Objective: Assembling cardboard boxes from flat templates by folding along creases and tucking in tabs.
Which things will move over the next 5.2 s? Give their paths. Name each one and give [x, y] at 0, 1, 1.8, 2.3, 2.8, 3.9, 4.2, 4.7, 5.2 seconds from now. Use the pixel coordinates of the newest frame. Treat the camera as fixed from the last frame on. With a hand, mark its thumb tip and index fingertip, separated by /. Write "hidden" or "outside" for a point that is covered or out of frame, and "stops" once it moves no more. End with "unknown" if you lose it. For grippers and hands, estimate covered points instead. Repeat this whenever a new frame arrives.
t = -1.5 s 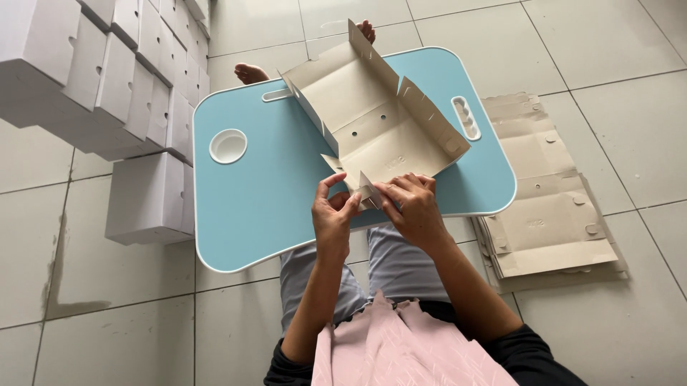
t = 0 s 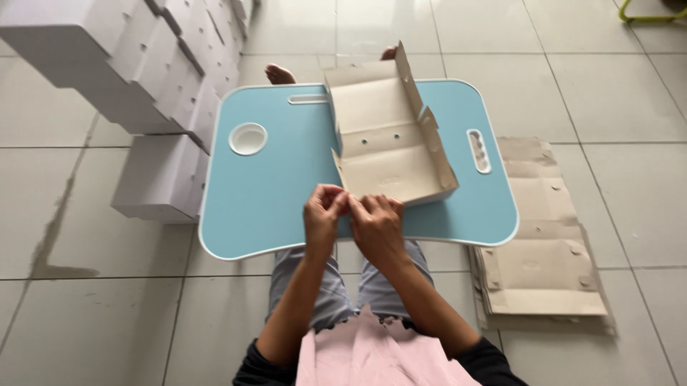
white cardboard box with hinged lid: [386, 137] [373, 128] [360, 128] [373, 127] [384, 137] stops
left hand: [347, 191]/[343, 189] [402, 101]/[411, 92] [409, 142]/[406, 130] [411, 155]/[418, 139] [329, 140]/[320, 139] [347, 157]/[334, 149] stops
right hand: [352, 214]/[347, 200] [427, 137]/[425, 143] [409, 138]/[409, 145] [423, 127]/[422, 136] [410, 117]/[407, 117] [358, 160]/[352, 144] stops

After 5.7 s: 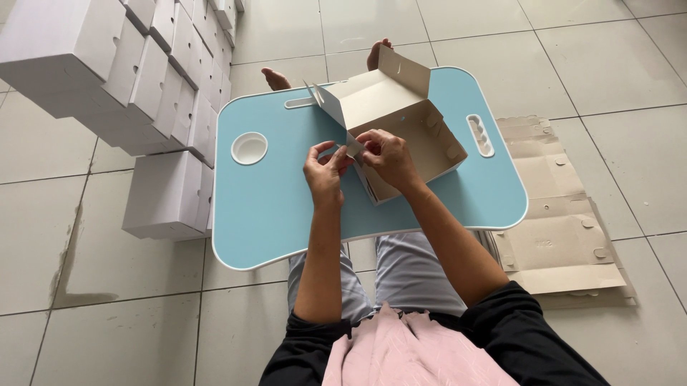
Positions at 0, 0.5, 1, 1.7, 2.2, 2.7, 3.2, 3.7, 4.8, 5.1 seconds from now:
white cardboard box with hinged lid: [392, 127] [385, 127] [376, 126] [383, 114] [375, 87] [368, 87] [374, 69] [383, 75] [369, 82] [362, 84]
left hand: [347, 148]/[334, 144] [334, 154]/[327, 151] [330, 138]/[329, 145] [345, 86]/[336, 89] [342, 63]/[334, 53] [448, 57]/[407, 34] [411, 11]/[399, 35] [414, 18]/[426, 3] [417, 51]/[414, 38] [412, 56]/[410, 38]
right hand: [365, 155]/[355, 139] [348, 146]/[343, 147] [330, 147]/[330, 147] [413, 44]/[404, 57] [424, 36]/[415, 32] [407, 50]/[413, 47] [411, 72]/[436, 12] [440, 32]/[434, 40] [431, 39]/[424, 43] [427, 44]/[430, 39]

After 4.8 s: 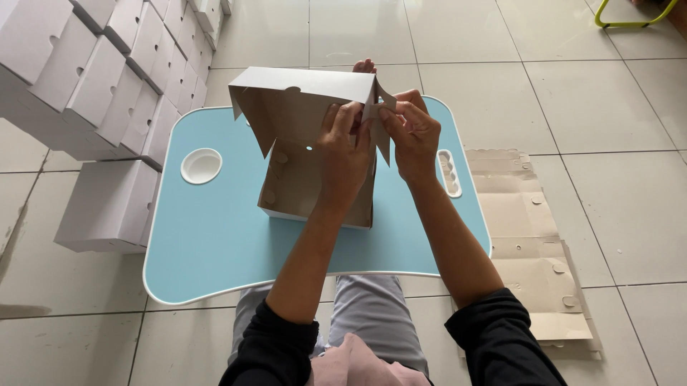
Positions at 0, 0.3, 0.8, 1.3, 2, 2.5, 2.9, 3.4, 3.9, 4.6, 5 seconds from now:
white cardboard box with hinged lid: [313, 148] [306, 149] [310, 146] [320, 159] [295, 186] [313, 176] [313, 178] [320, 177] [315, 178] [318, 180] [320, 205]
left hand: [368, 120]/[364, 108] [364, 123]/[359, 107] [294, 143]/[292, 140] [289, 146]/[263, 136] [255, 200]/[265, 173] [267, 166]/[266, 160] [269, 165]/[265, 164] [256, 173]/[256, 168] [287, 188]/[232, 143] [253, 180]/[252, 181] [247, 193]/[265, 169]
right hand: [383, 109]/[378, 111] [380, 114]/[384, 108] [370, 117]/[383, 102] [383, 121]/[391, 115] [318, 127]/[344, 131] [280, 161]/[286, 167] [292, 170]/[284, 167] [276, 163]/[277, 157] [297, 178]/[291, 165] [371, 157]/[373, 145] [374, 183]/[365, 156]

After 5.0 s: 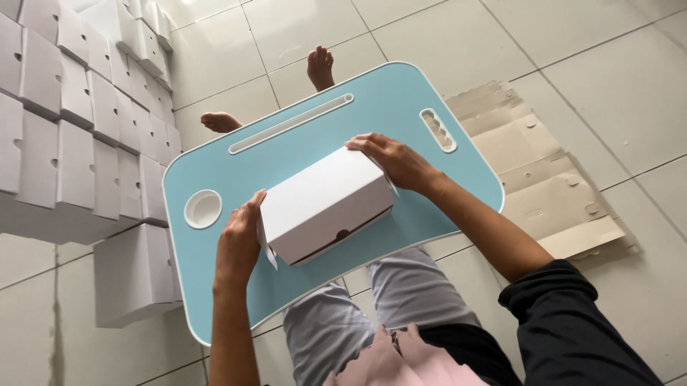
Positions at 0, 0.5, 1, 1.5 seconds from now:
white cardboard box with hinged lid: [325, 206] [318, 212] [321, 203] [249, 237]
left hand: [253, 220]/[262, 192] [237, 240]/[238, 202] [325, 223]/[309, 200] [226, 267]/[203, 247]
right hand: [367, 167]/[350, 146] [373, 157]/[345, 151] [346, 210]/[333, 180] [268, 237]/[248, 216]

